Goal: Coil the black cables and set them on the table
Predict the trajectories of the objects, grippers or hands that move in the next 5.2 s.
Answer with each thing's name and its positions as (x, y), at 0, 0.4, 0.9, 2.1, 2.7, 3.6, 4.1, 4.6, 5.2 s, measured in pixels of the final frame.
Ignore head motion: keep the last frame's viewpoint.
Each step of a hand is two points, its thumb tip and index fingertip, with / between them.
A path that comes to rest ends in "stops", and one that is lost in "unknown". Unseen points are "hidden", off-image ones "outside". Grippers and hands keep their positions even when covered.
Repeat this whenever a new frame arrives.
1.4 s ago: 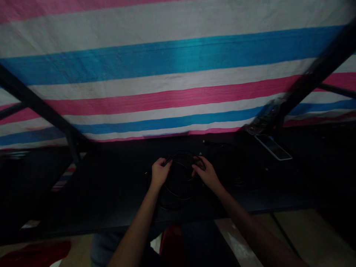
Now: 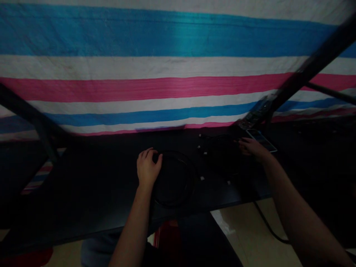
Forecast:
black cable: (174, 179) (172, 178) (173, 177) (168, 172) (170, 172) (161, 179) (163, 182) (163, 182) (159, 176)
left hand: (160, 155)/(158, 153) (158, 154)/(154, 153) (158, 153)/(154, 153) (166, 141)/(164, 142) (165, 144)/(163, 145) (159, 146)/(159, 147) (166, 155)/(165, 156) (165, 154)/(164, 155) (160, 145)/(157, 145)
right hand: (235, 141)/(235, 143) (223, 145)/(221, 141) (200, 176)/(196, 168) (177, 139)/(173, 138) (175, 144)/(171, 145) (177, 151)/(169, 149) (172, 155)/(165, 154) (177, 158)/(170, 158) (176, 142)/(170, 143)

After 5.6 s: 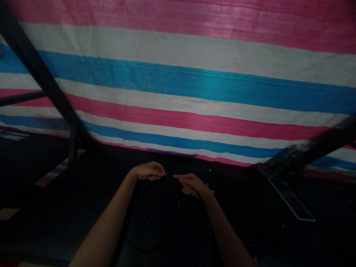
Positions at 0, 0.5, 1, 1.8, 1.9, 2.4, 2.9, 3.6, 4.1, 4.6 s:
black cable: (157, 211) (156, 211) (150, 205) (152, 204) (154, 204) (151, 196) (166, 190) (161, 203) (157, 206) (158, 204)
left hand: (164, 176)/(164, 175) (166, 177)/(163, 176) (158, 171)/(157, 170) (161, 172)/(162, 170) (166, 174)/(166, 173) (156, 168)/(160, 161) (167, 170)/(168, 168) (165, 174)/(166, 174) (165, 176)/(164, 176) (162, 173)/(164, 169)
right hand: (180, 180)/(173, 176) (180, 183)/(172, 177) (182, 186)/(175, 183) (181, 180)/(173, 174) (180, 180)/(173, 174) (184, 174)/(179, 168) (181, 175)/(176, 170) (179, 182)/(173, 175) (179, 181)/(172, 178) (182, 181)/(175, 178)

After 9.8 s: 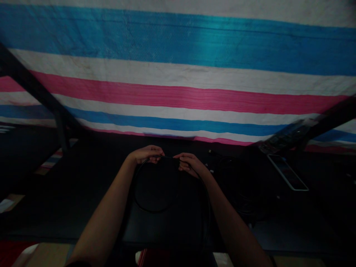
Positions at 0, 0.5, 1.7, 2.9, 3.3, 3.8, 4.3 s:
black cable: (159, 185) (160, 183) (160, 179) (162, 175) stops
left hand: (163, 154)/(163, 156) (162, 157)/(163, 154) (163, 152)/(166, 153) stops
right hand: (179, 159)/(174, 158) (180, 158)/(175, 155) (183, 155)/(179, 150) (185, 152)/(183, 149) stops

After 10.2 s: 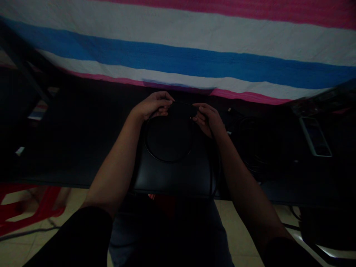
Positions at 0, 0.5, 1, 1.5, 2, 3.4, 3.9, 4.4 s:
black cable: (170, 133) (174, 132) (175, 134) (175, 135) (177, 137) (173, 182) (197, 234) (196, 246)
left hand: (172, 104)/(172, 100) (175, 96)/(174, 97) (184, 115)/(184, 107) (180, 109)/(179, 108) (179, 110)/(177, 97) (124, 218)/(128, 206) (113, 215)/(119, 203) (151, 262)/(152, 251)
right hand: (197, 107)/(194, 107) (197, 104)/(195, 107) (192, 111)/(191, 106) (184, 118)/(183, 110) (186, 118)/(181, 107) (195, 164)/(195, 151) (246, 178)/(237, 164) (228, 217)/(228, 183)

